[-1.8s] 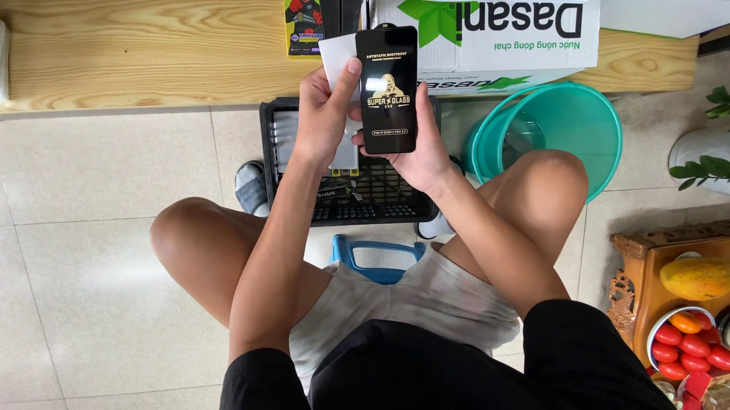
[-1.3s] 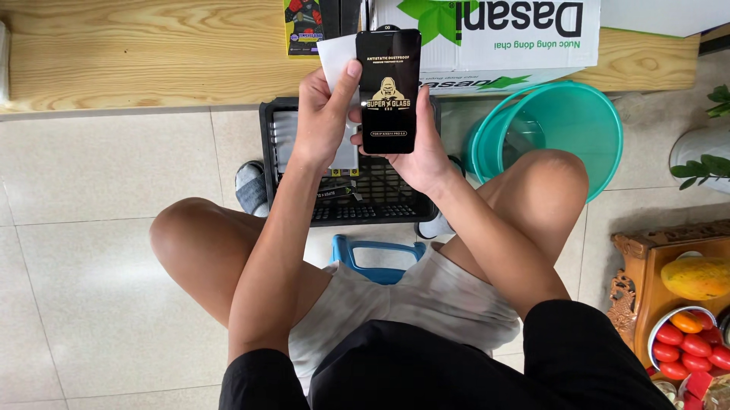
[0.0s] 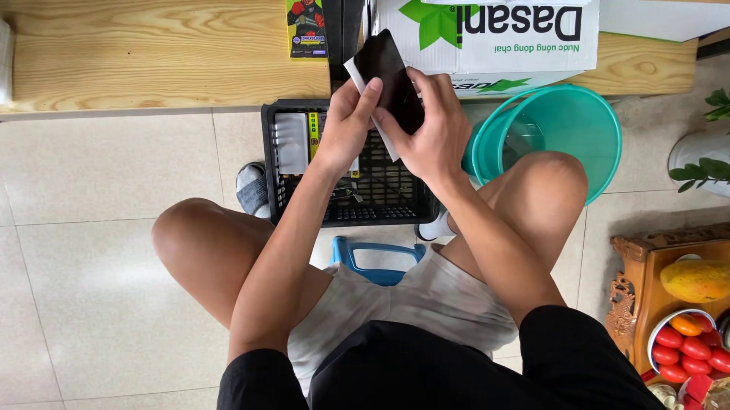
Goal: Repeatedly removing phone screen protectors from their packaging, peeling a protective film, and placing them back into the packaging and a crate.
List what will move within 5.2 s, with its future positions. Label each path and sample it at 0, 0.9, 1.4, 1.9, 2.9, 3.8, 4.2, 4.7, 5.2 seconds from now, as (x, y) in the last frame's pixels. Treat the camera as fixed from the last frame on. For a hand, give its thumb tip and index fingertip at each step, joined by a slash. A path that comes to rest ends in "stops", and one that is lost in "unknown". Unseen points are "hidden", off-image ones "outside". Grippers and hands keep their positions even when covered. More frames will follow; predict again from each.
black glass screen protector: (389, 82) (374, 77) (376, 78) (388, 89) (488, 57) (448, 85) hidden hidden hidden
white translucent sleeve: (372, 109) (350, 94) (349, 95) (358, 97) (407, 128) (407, 148) (396, 129) (366, 80) (326, 143)
left hand: (377, 81)/(379, 96) (354, 63)/(364, 70) (358, 65)/(359, 84) (376, 77)/(370, 86) (415, 119)/(387, 137) (418, 127)/(419, 140) (402, 103)/(402, 117) (343, 63)/(353, 39) (347, 81)/(349, 63)
right hand: (379, 105)/(410, 73) (407, 95)/(403, 73) (408, 95)/(406, 75) (385, 103)/(410, 62) (525, 52)/(487, 23) (525, 47)/(479, 21) (464, 70)/(396, 92) (360, 121)/(396, 63) (345, 161)/(353, 136)

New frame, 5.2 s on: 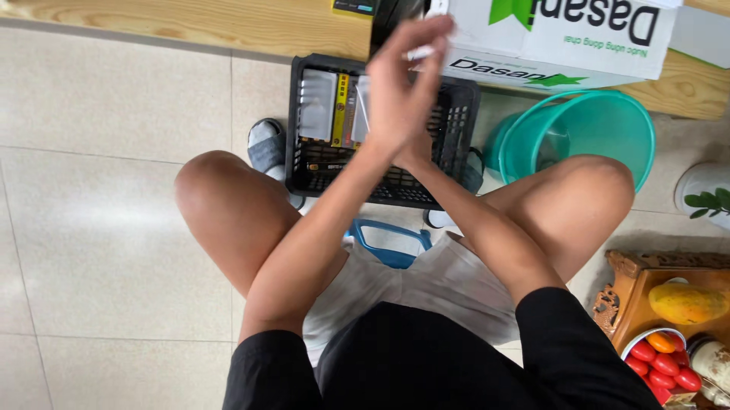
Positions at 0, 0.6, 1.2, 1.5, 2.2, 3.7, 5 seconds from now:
black glass screen protector: hidden hidden hidden hidden hidden (500, 58) (622, 20)
white translucent sleeve: (317, 105) (317, 105) (317, 105) (317, 105) (314, 106) (459, 107) (460, 134)
left hand: (439, 38)/(445, 18) (483, 146)/(491, 128) (493, 145)/(499, 127) (485, 143)/(494, 124) (488, 141)/(497, 121) (488, 90)/(477, 88) (491, 128)/(485, 128)
right hand: (381, 131)/(395, 106) (351, 117)/(377, 99) (328, 103)/(348, 89) (317, 113)/(326, 113) (312, 118)/(326, 112) (533, 44)/(521, 42) (676, 34)/outside

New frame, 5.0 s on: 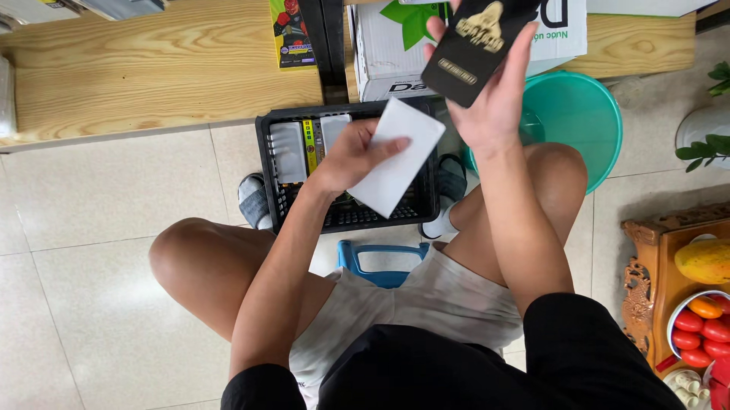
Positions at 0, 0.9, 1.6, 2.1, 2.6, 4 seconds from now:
black glass screen protector: (480, 34) (372, 96) (373, 97) (373, 97) (370, 97) (356, 81)
white translucent sleeve: (396, 157) (330, 70) (328, 68) (329, 68) (325, 64) (326, 89)
left hand: (408, 149)/(409, 148) (340, 73)/(344, 99) (341, 75)/(345, 102) (341, 74)/(345, 103) (337, 71)/(341, 100) (333, 73)/(346, 81)
right hand: (525, 36)/outside (403, 85)/(348, 102) (407, 87)/(346, 103) (406, 87)/(348, 101) (401, 86)/(342, 107) (388, 92)/(383, 73)

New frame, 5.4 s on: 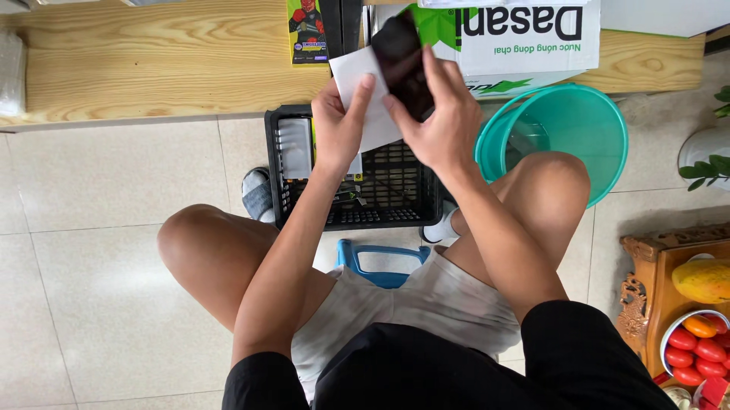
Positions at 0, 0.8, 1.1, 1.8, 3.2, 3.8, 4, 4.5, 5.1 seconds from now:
black glass screen protector: (404, 66) (466, 51) (441, 62) (413, 87) hidden hidden hidden hidden hidden
white translucent sleeve: (367, 99) (415, 122) (414, 140) (398, 132) (346, 146) (341, 145) (333, 142) (336, 140) (344, 148)
left hand: (373, 82)/(372, 87) (419, 121)/(397, 140) (422, 130)/(413, 145) (407, 110)/(405, 125) (409, 144)/(414, 132) (423, 164)/(428, 155) (423, 167)/(429, 157) (420, 162)/(425, 153) (418, 162)/(428, 151)
right hand: (383, 97)/(424, 43) (497, 61)/(443, 55) (471, 71)/(411, 59) (480, 60)/(424, 80) (356, 150)/(360, 150) (347, 145)/(362, 137) (317, 150)/(347, 125) (319, 151)/(340, 123) (294, 160)/(305, 156)

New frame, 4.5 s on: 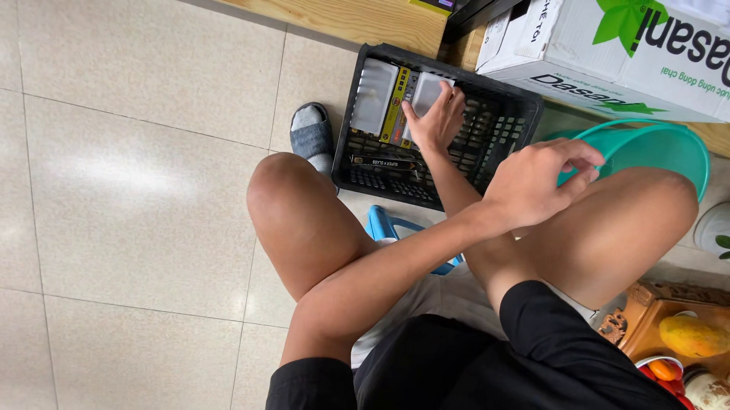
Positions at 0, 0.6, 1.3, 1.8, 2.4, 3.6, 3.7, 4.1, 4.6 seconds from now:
white translucent sleeve: (428, 104) (436, 122) stops
black glass screen protector: hidden hidden hidden hidden hidden (628, 10) (638, 11) (654, 97) (676, 111)
white translucent sleeve: (373, 97) (373, 97) (373, 97) (371, 99) (372, 96) (565, 87) (573, 85) (580, 139) (580, 154)
left hand: (588, 174)/(598, 166) (589, 174)/(599, 165) (586, 178)/(597, 169) (585, 178)/(594, 169) (590, 171)/(601, 161) (622, 56)/(603, 76) (620, 58)/(608, 69) (624, 123)/(607, 123) (615, 149)/(601, 145)
right hand: (404, 109)/(440, 86) (372, 110)/(383, 109) (376, 110)/(378, 115) (379, 107)/(385, 109) (376, 105)/(386, 115) (548, 150)/(539, 150) (548, 151)/(538, 154) (716, 88)/(678, 77) outside

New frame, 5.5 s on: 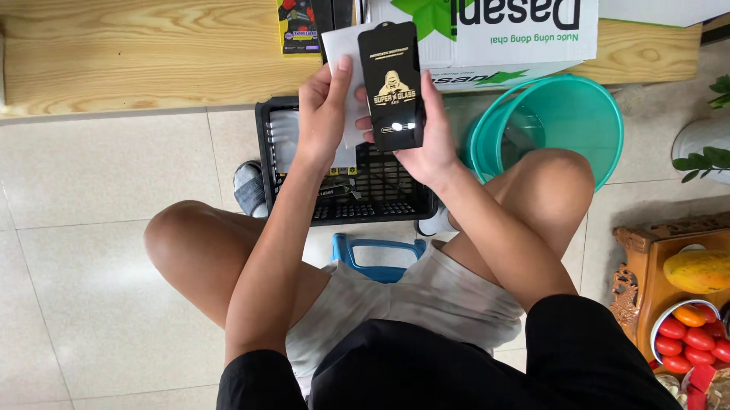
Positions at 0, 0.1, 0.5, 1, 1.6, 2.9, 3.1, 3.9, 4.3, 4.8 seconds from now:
black glass screen protector: (391, 87) (386, 88) (380, 88) (382, 88) (381, 86) (357, 75) stops
white translucent sleeve: (347, 82) (343, 82) (333, 63) (333, 62) (331, 61) (340, 96) (337, 96) (330, 90) stops
left hand: (347, 60)/(360, 88) (347, 62)/(361, 84) (344, 64)/(348, 91) (345, 63)/(349, 91) (344, 63)/(345, 93) (340, 63)/(354, 75) (340, 62)/(333, 92) stops
right hand: (428, 74)/(369, 77) (421, 78)/(365, 84) (414, 82)/(354, 100) (419, 82)/(357, 96) (416, 81)/(355, 93) (395, 85)/(385, 66) (393, 88)/(385, 70) stops

